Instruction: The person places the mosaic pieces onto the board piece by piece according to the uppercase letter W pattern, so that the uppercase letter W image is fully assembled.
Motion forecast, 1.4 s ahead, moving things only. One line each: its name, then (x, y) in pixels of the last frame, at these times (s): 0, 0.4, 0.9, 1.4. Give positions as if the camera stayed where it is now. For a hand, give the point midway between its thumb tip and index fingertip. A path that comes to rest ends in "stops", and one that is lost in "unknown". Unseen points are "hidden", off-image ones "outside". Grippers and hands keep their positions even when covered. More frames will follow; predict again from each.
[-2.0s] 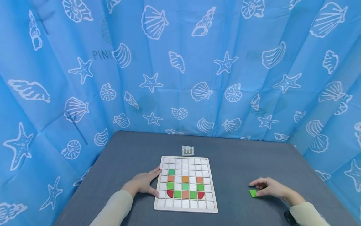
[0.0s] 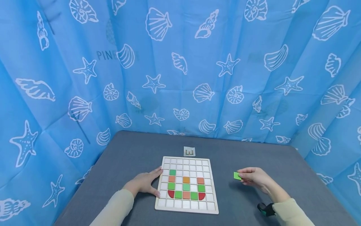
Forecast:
green square mosaic tile: (237, 176) (227, 172) (214, 171) (203, 172)
right hand: (240, 175) (231, 171) (218, 169) (209, 170)

